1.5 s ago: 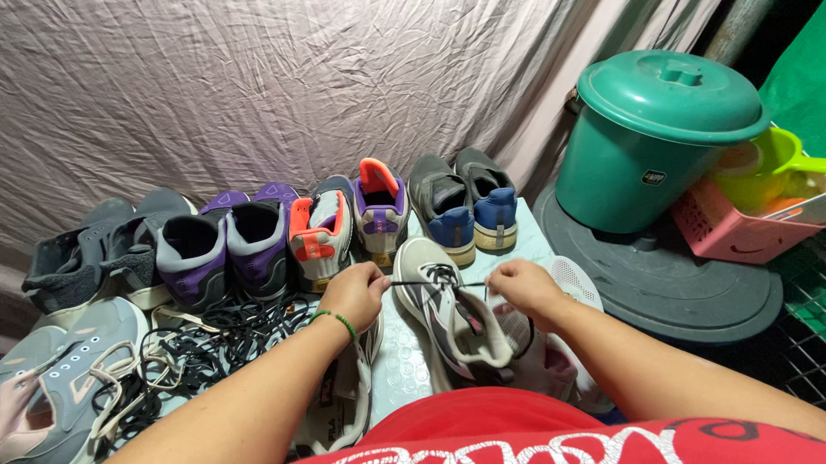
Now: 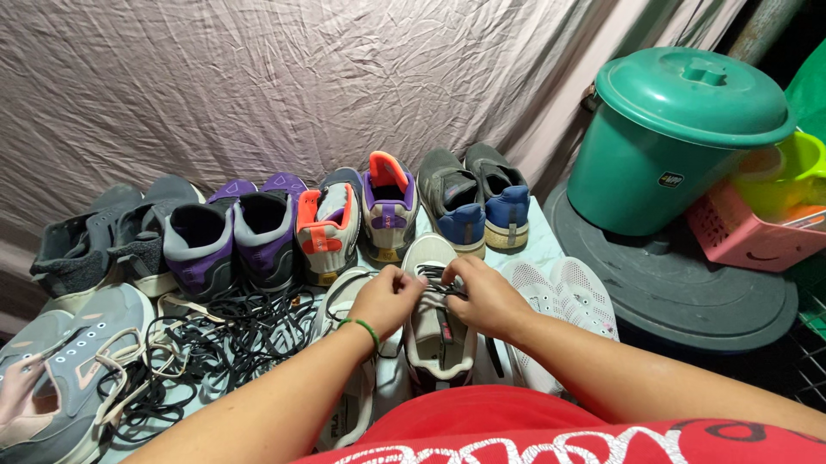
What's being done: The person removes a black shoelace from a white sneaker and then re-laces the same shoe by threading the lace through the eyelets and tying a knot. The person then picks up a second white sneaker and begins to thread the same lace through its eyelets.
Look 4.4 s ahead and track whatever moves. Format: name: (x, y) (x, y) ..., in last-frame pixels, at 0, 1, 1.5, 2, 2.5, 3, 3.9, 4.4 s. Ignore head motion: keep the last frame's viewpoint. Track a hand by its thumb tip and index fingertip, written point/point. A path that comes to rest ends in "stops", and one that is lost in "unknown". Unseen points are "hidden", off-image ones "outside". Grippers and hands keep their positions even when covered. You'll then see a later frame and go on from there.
left hand: (422, 283)/(406, 289) (409, 298)/(403, 276) (429, 294)/(419, 290) (432, 298)/(419, 289) (433, 311)/(425, 302) (427, 291)/(428, 288) (414, 285)/(410, 276) (416, 291)/(412, 291)
right hand: (452, 300)/(449, 280) (453, 315)/(453, 310) (463, 308)/(464, 284) (469, 304)/(460, 275) (468, 307)/(457, 282) (457, 287)/(453, 288) (450, 299)/(449, 302) (439, 327)/(440, 323)

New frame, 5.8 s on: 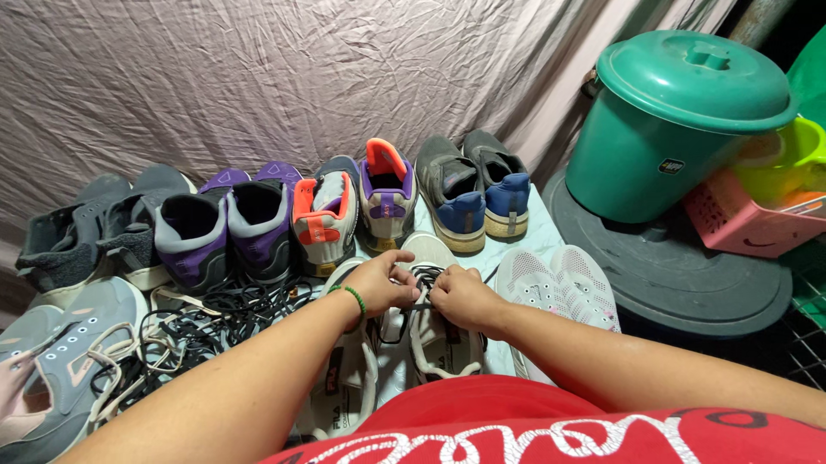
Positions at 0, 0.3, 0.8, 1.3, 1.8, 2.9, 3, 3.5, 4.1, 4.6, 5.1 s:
left hand: (417, 294)/(415, 260) (414, 285)/(396, 268) (420, 288)/(398, 267) (414, 291)/(414, 299) (406, 287)/(401, 285) (406, 286)/(405, 280) (408, 290)/(411, 286) (406, 282)/(406, 280) (412, 287)/(408, 282) (406, 284)/(401, 270) (409, 308)/(393, 275)
right hand: (433, 294)/(435, 302) (431, 305)/(434, 305) (424, 297)/(425, 296) (424, 298)/(430, 303) (421, 315)/(432, 306) (426, 311)/(433, 309) (425, 305)/(433, 311) (428, 307)/(436, 313) (424, 311)/(434, 314) (427, 311)/(437, 314) (443, 317)/(452, 322)

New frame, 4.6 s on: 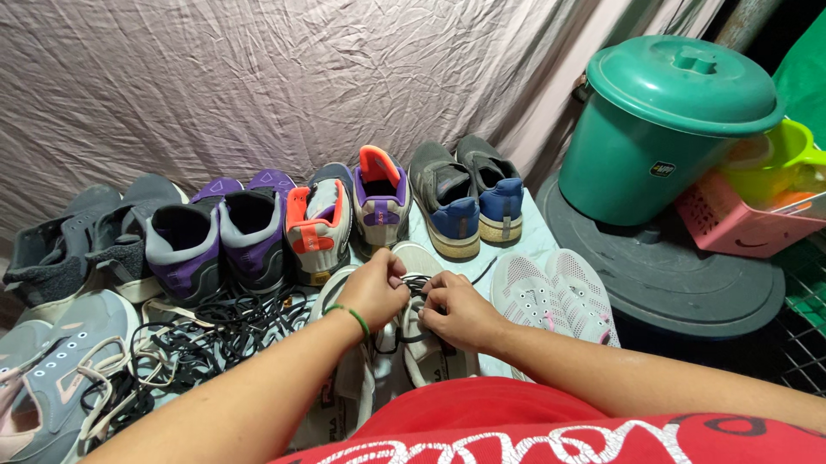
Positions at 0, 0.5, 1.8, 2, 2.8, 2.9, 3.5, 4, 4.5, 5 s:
black shoelace: (416, 287) (418, 294) (423, 281) (423, 283) (438, 271) (444, 268) (413, 271) (426, 284) (418, 277) (419, 278)
left hand: (401, 290)/(396, 276) (405, 314)/(388, 282) (384, 275)/(379, 288) (398, 278)/(404, 277) (449, 257)/(442, 258) (450, 254)/(444, 256) (376, 234)/(374, 238) (425, 269)/(407, 287) (435, 316)/(438, 318) (430, 307)/(445, 304)
right hand: (423, 317)/(433, 320) (439, 323)/(448, 327) (495, 244)/(485, 247) (498, 242)/(483, 240) (458, 257)/(439, 234) (464, 252)/(446, 233) (525, 268)/(535, 271) (503, 252)/(496, 256) (452, 293)/(453, 303) (443, 298)/(443, 310)

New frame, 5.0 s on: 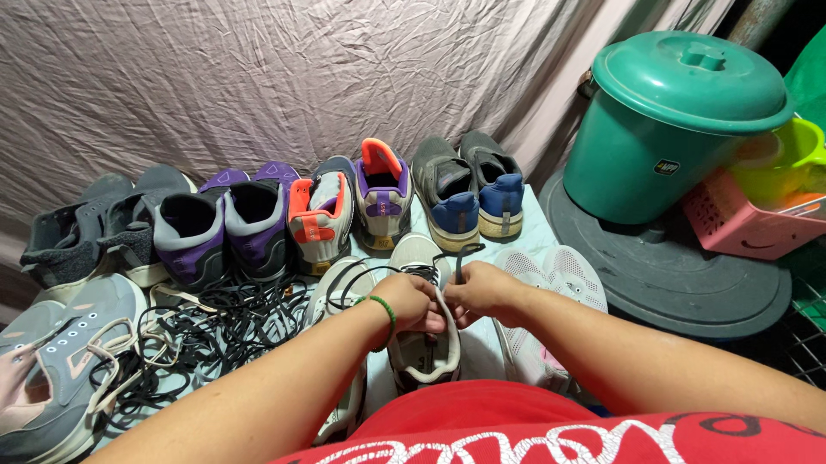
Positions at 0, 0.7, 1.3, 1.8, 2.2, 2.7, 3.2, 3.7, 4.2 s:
white-gray sneaker: (423, 314) (432, 312) stops
black shoelace: (421, 272) (429, 278) (422, 285) (432, 278) (428, 280) stops
left hand: (431, 301)/(446, 298) (404, 285)/(407, 286) (303, 257)/(310, 270) (413, 294)/(406, 295) (402, 280)/(404, 271) (415, 277)/(409, 263) (389, 320)/(383, 333) (406, 305)/(398, 320) (405, 291)/(410, 285)
right hand: (444, 291)/(444, 304) (459, 310)/(466, 324) (473, 310)/(466, 281) (472, 307)/(455, 311) (449, 295)/(450, 259) (435, 279)/(439, 274) (438, 247)/(426, 256) (426, 275)/(411, 277) (412, 272)/(410, 276)

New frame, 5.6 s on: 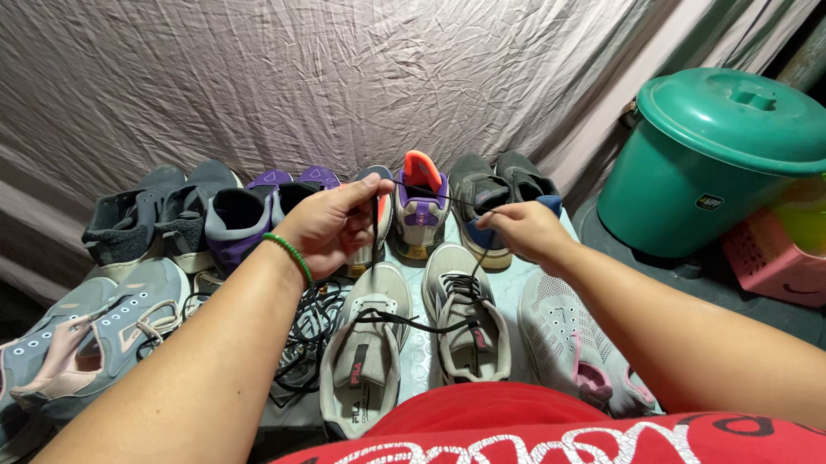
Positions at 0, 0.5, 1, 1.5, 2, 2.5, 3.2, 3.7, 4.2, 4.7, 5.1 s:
black shoelace: (461, 277) (460, 289) (452, 280) (457, 281) (458, 277) (461, 277) (471, 283) (470, 292) (453, 284) (467, 293) (468, 290)
left hand: (375, 176)/(389, 190) (390, 240)/(401, 242) (424, 267)/(435, 272) (448, 277)/(452, 280) (454, 287)/(458, 286) (460, 292)/(443, 273) (448, 308)/(432, 248) (439, 308)/(436, 236) (425, 298)/(404, 239) (448, 315)/(458, 308) (454, 326)/(464, 317)
right hand: (491, 222)/(480, 230) (493, 245)/(490, 224) (466, 304)/(468, 288) (465, 306)/(467, 290) (459, 306)/(460, 294) (459, 299)/(463, 309) (533, 281)/(534, 290) (602, 296)/(607, 275) (521, 281)/(537, 295) (486, 315)/(496, 303) (488, 315)/(482, 290)

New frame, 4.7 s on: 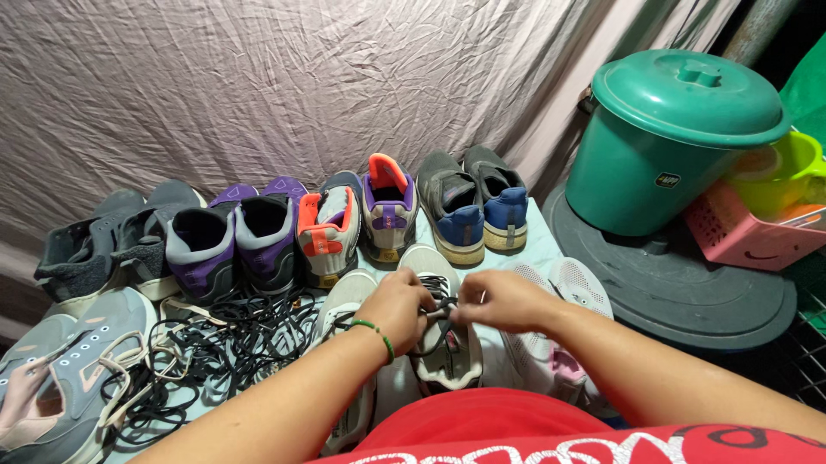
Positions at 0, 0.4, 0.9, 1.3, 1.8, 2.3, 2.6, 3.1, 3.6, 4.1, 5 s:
black shoelace: (438, 298) (438, 295) (421, 292) (420, 289) (441, 282) (438, 291) (436, 290) (430, 293) (413, 290) (413, 288) (425, 293)
left hand: (421, 322)/(430, 314) (428, 333)/(437, 322) (403, 236)/(409, 233) (426, 254)/(408, 247) (409, 220)/(427, 234) (426, 271)/(431, 258) (415, 284)/(413, 274) (404, 298)/(392, 293) (403, 307)/(407, 310) (410, 319)/(406, 319) (432, 337)/(416, 293)
right hand: (458, 319)/(468, 305) (459, 319)/(452, 293) (441, 360)/(430, 348) (426, 304)/(428, 307) (485, 193)/(466, 206) (447, 250)/(429, 244) (433, 267)/(426, 271) (432, 271)/(425, 261) (430, 328)/(416, 312) (430, 322)/(425, 305) (431, 327)/(437, 321)

